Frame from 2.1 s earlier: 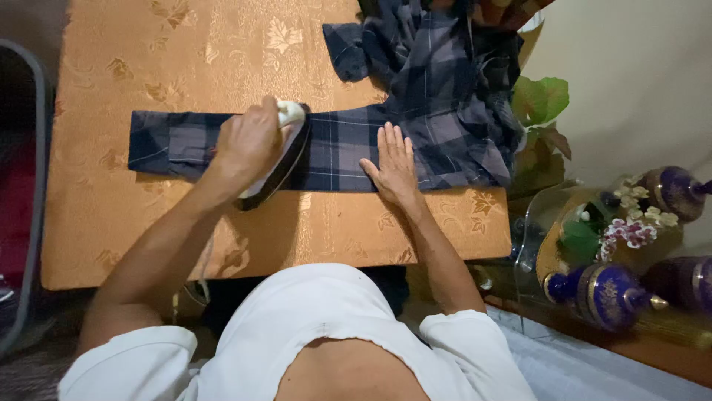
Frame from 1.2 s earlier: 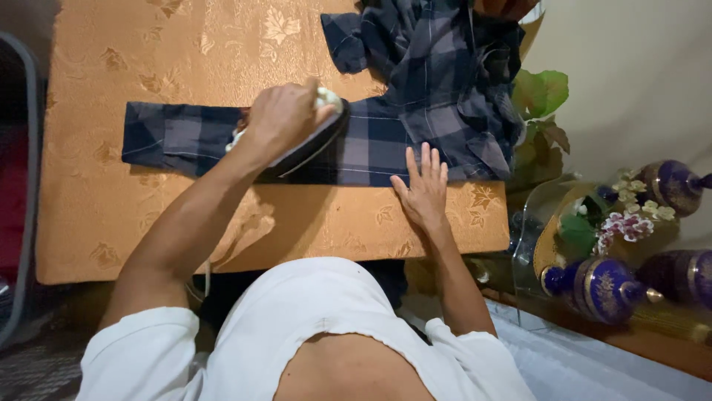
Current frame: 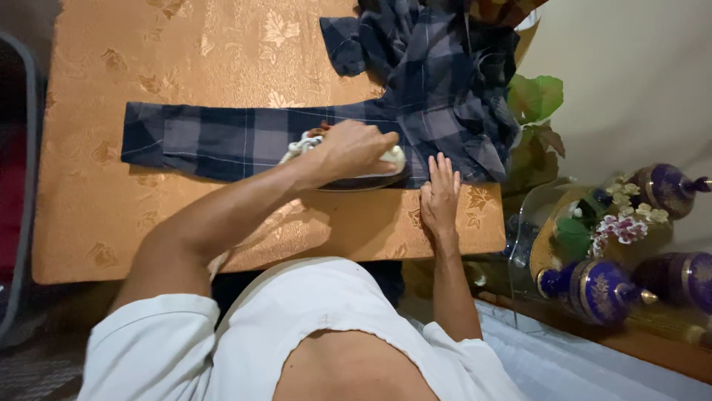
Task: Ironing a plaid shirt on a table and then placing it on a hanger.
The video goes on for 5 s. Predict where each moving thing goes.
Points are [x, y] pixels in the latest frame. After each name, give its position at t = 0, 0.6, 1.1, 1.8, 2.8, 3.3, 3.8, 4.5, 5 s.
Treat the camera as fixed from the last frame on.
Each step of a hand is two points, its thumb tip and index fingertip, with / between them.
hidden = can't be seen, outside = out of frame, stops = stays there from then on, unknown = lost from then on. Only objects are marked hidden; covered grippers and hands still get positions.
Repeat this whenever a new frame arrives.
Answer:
white and black clothes iron: [354, 164] [299, 139] [319, 111] [298, 117] [268, 115] [269, 111] [240, 124] [300, 169] [361, 167]
left hand: [390, 168]/[383, 147] [329, 126]/[312, 112] [354, 95]/[337, 74] [335, 109]/[317, 88] [302, 97]/[287, 77] [302, 97]/[282, 78] [270, 102]/[252, 82] [331, 165]/[317, 147] [401, 171]/[387, 151]
right hand: [426, 187]/[428, 157] [394, 182]/[395, 150] [375, 196]/[397, 162] [372, 146]/[386, 117] [373, 131]/[387, 101] [355, 131]/[358, 100] [368, 159]/[385, 126] [415, 178]/[429, 153] [440, 170]/[445, 149]

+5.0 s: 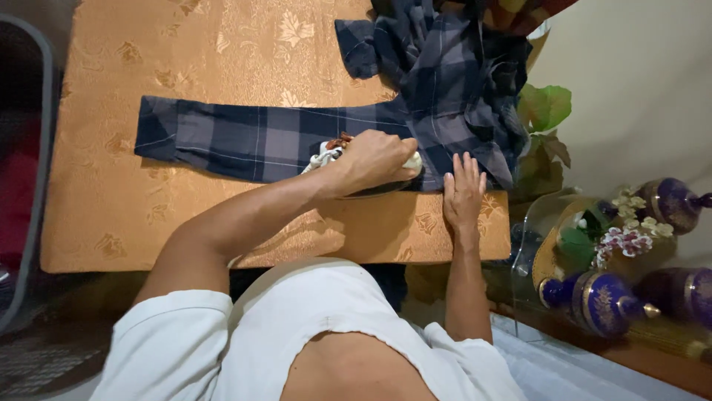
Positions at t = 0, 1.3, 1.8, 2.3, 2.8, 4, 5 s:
white and black clothes iron: [370, 169] [357, 130] [283, 135] [228, 126] [354, 153] [385, 172] [262, 128]
left hand: [411, 175]/[397, 154] [392, 113]/[378, 101] [317, 112]/[297, 95] [257, 90]/[228, 84] [395, 151]/[381, 130] [425, 178]/[414, 156] [289, 97]/[265, 82]
right hand: [447, 176]/[454, 155] [391, 156]/[412, 129] [404, 161]/[428, 137] [408, 163]/[430, 140] [446, 165]/[463, 149] [494, 180]/[510, 178] [496, 182]/[509, 181]

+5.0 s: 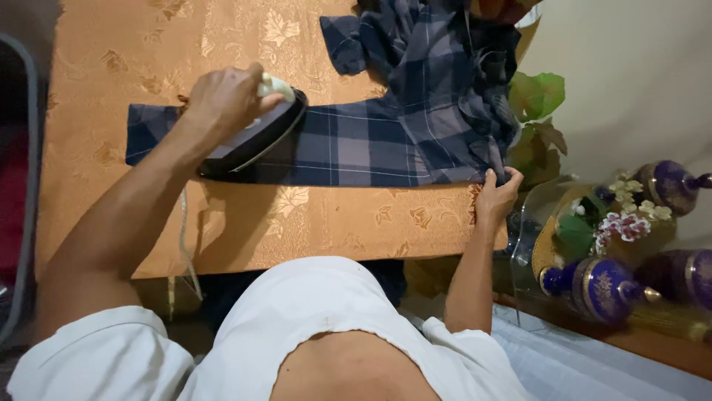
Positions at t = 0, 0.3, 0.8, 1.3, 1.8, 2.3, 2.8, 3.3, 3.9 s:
white and black clothes iron: [251, 129] [204, 128] [272, 138] [345, 141] [345, 137] [425, 171] [368, 167] [374, 169] [281, 143]
left hand: [277, 97]/[252, 83] [224, 87]/[194, 81] [301, 113]/[279, 101] [383, 133]/[369, 115] [384, 131]/[369, 115] [464, 169]/[455, 152] [410, 165]/[396, 147] [415, 168]/[402, 149] [312, 120]/[288, 109]

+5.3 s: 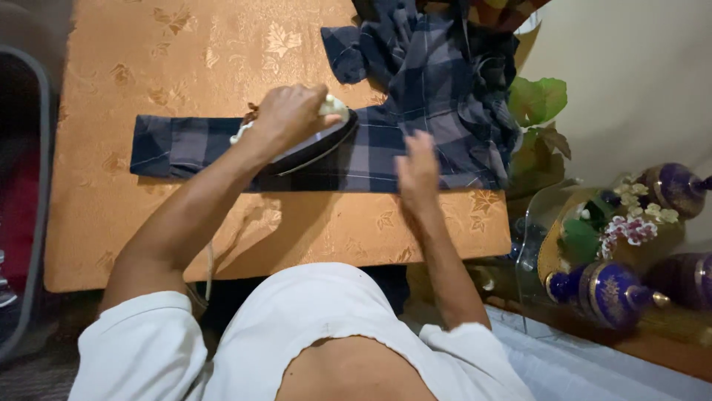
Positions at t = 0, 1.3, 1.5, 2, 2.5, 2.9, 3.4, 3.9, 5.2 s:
white and black clothes iron: [306, 135] [251, 147] [293, 142] [296, 147] [316, 160] [383, 185] [370, 170] [437, 164] [392, 155]
left hand: [334, 118]/[316, 105] [280, 121]/[257, 111] [330, 121]/[308, 108] [329, 126]/[310, 113] [353, 149]/[333, 136] [425, 187]/[411, 166] [410, 164]/[396, 148] [475, 162]/[466, 145] [435, 150]/[421, 131]
right hand: [399, 157]/[406, 137] [360, 152]/[369, 121] [369, 143]/[382, 114] [386, 149]/[405, 120] [423, 159]/[440, 137] [457, 156]/[476, 142] [485, 165]/[502, 161] [491, 167]/[501, 160] [490, 166]/[501, 165]

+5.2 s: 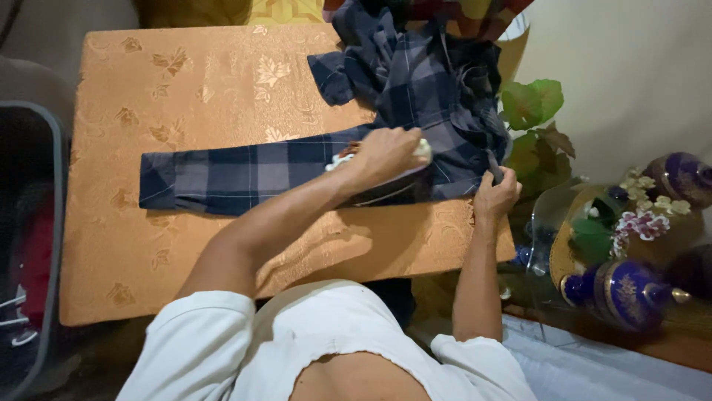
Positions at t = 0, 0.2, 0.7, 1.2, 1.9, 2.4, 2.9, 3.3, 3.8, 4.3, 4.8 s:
white and black clothes iron: [384, 170] [334, 173] [282, 170] [259, 170] [264, 171] [260, 167] [205, 177] [199, 184] [285, 162] [277, 167] [289, 171]
left hand: [425, 161]/[410, 145] [374, 158]/[357, 145] [312, 147]/[291, 139] [283, 146]/[263, 135] [293, 150]/[274, 138] [286, 139]/[265, 132] [226, 141]/[198, 141] [219, 151]/[192, 154] [312, 134]/[291, 127] [305, 136]/[283, 131] [318, 147]/[296, 139]
right hand: [486, 173]/[497, 170] [485, 173]/[496, 171] [486, 173]/[497, 170] [486, 172]/[495, 169] [373, 176]/[388, 146] [330, 166]/[339, 134] [351, 166]/[367, 135] [356, 170]/[368, 140] [360, 148]/[367, 120] [362, 147]/[370, 118] [401, 174]/[416, 147]

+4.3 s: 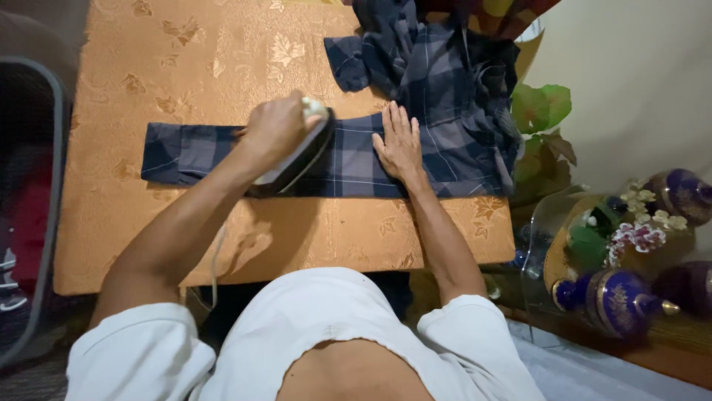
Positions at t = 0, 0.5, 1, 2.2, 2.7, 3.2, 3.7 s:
white and black clothes iron: [289, 149] [300, 154] [363, 181] [104, 84] [104, 53] [109, 57] [111, 57]
left hand: [320, 120]/[298, 113] [333, 132]/[310, 122] [404, 180]/[392, 161] [76, 81]/[42, 60] [69, 61]/[44, 32] [80, 63]/[55, 53] [145, 160]/[138, 157]
right hand: [374, 137]/[384, 107] [410, 167]/[428, 141] [445, 164]/[458, 146] [444, 166]/[459, 149] [446, 166]/[461, 148] [447, 168]/[460, 151] [480, 193]/[480, 174]

